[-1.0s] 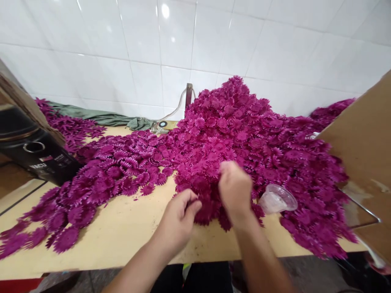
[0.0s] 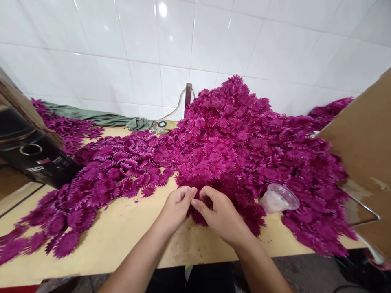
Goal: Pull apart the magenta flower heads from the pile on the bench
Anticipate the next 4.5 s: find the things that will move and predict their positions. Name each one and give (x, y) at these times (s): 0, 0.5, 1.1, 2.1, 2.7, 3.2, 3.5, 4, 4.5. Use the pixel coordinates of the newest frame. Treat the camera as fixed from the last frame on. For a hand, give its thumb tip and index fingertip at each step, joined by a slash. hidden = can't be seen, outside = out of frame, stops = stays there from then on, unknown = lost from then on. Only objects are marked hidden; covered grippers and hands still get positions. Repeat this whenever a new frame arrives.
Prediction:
magenta flower head: (197, 196) (200, 195) (199, 190) (198, 188) (193, 192) (177, 191) (189, 192) (205, 181) (197, 199)
left hand: (199, 187)/(192, 202) (201, 196)/(197, 200) (198, 190)/(198, 199) (197, 184)/(186, 196) (194, 192)/(186, 205) (183, 195)/(183, 202) (190, 197)/(191, 202) (203, 192)/(194, 210) (205, 201)/(198, 206)
right hand: (196, 200)/(203, 208) (209, 189)/(207, 202) (205, 183)/(209, 197) (200, 192)/(200, 187) (197, 189)/(194, 196) (225, 168)/(225, 167) (193, 191)/(189, 195) (217, 168)/(214, 183) (244, 162)/(249, 147)

